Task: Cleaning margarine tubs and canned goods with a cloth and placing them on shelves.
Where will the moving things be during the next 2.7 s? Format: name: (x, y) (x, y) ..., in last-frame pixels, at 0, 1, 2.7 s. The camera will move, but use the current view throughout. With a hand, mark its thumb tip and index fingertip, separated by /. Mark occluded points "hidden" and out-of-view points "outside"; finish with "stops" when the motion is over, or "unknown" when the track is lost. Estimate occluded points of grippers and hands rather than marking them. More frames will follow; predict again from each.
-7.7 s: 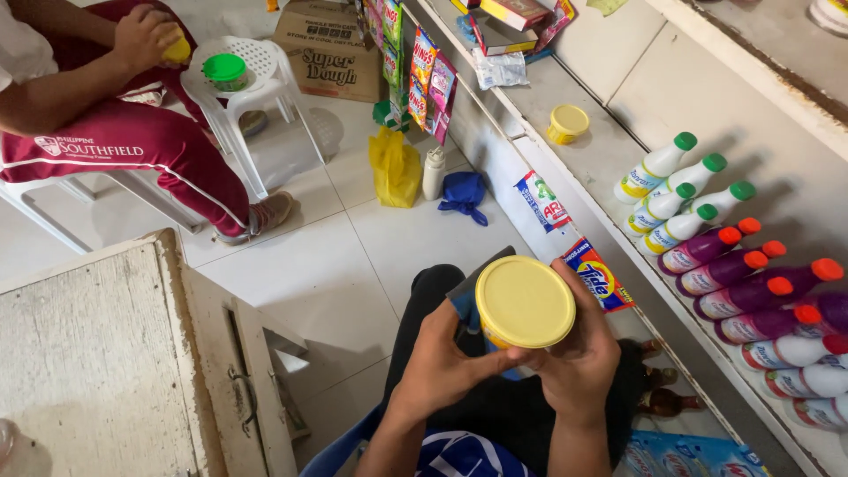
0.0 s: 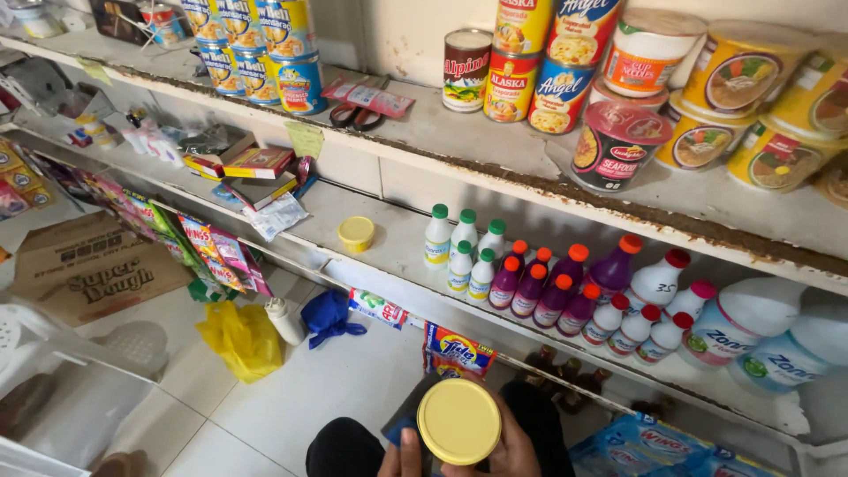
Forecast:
yellow margarine tub: (458, 421) (483, 399) (549, 419)
blue-grey cloth: (408, 413) (468, 416) (502, 447)
left hand: (404, 437)/(420, 415) (489, 465)/(497, 436) (497, 462)/(503, 441)
right hand: (447, 465)/(465, 380) (494, 436)/(498, 381) (529, 450)/(582, 395)

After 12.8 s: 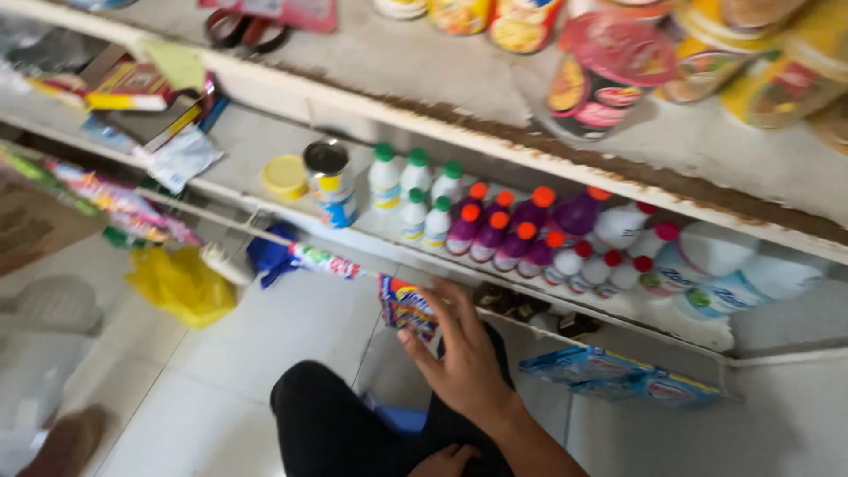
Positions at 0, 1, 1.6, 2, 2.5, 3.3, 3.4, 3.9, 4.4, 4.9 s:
blue-grey cloth: hidden (313, 352) (301, 363) (295, 363) (294, 364) (267, 367) (261, 363) (313, 365) (383, 421) (384, 439)
yellow margarine tub: (285, 178) (285, 178) (285, 178) (285, 178) (285, 178) (278, 189) (261, 203) (342, 333) (402, 366) (407, 420)
left hand: (465, 471)/(475, 455) (297, 363)/(303, 358) (290, 374)/(289, 370) (281, 375)/(282, 372) (280, 375)/(282, 371) (246, 383)/(252, 374) (243, 381)/(250, 370) (306, 376)/(311, 348) (372, 404)/(374, 350) (374, 426)/(377, 387)
right hand: (402, 334)/(417, 289) (316, 315)/(329, 277) (339, 222)/(366, 203) (344, 216)/(369, 192) (309, 222)/(309, 195) (289, 212)/(291, 199) (274, 229)/(284, 217) (350, 362)/(391, 307) (402, 388)/(439, 311) (414, 456)/(428, 342)

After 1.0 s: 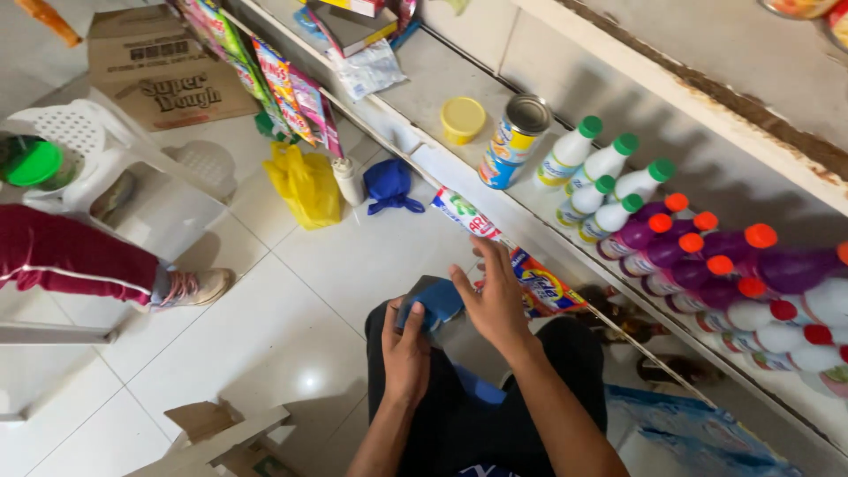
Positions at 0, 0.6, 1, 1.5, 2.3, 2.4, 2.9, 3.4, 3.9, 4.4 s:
blue-grey cloth: (432, 303) (414, 308) (409, 306) (406, 307) (381, 300) (378, 294) (444, 319) (516, 406) (506, 422) (506, 439)
yellow margarine tub: (462, 119) (462, 119) (462, 119) (462, 119) (447, 128) (436, 139) (493, 301) (569, 363) (585, 428) (568, 464)
left hand: (416, 308)/(419, 305) (402, 315)/(399, 310) (395, 313)/(393, 310) (392, 312)/(392, 309) (360, 308)/(365, 301) (360, 305)/(365, 297) (439, 329)/(442, 301) (516, 387)/(521, 331) (499, 406)/(511, 368) (507, 459)/(502, 378)
right hand: (450, 269)/(473, 236) (483, 181)/(519, 170) (489, 176)/(525, 160) (450, 170)/(462, 144) (435, 154)/(447, 142) (424, 167)/(440, 159) (470, 328)/(530, 289) (540, 381)/(594, 315) (550, 457)/(581, 345) outside/(562, 367)

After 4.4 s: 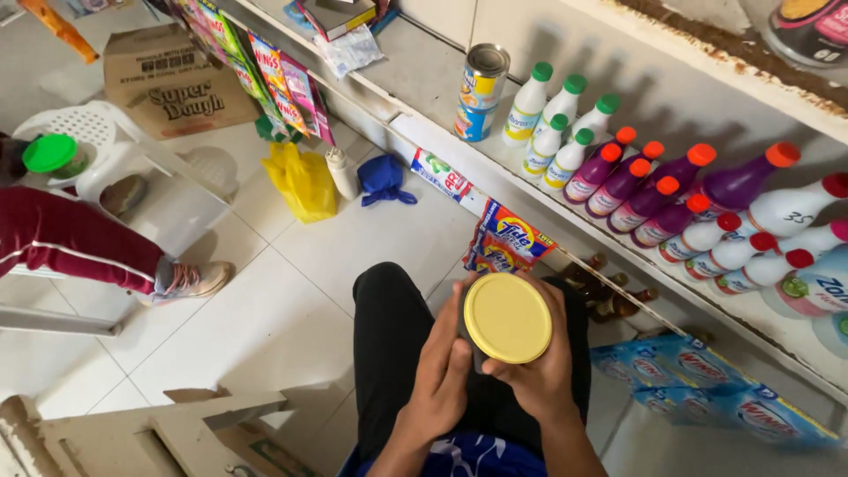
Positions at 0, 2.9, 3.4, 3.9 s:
blue-grey cloth: (465, 331) (442, 315) stops
yellow margarine tub: (507, 319) (488, 318) stops
left hand: (464, 343)/(463, 284) (470, 356)/(467, 307) (474, 361)/(466, 304) (478, 358)/(468, 299)

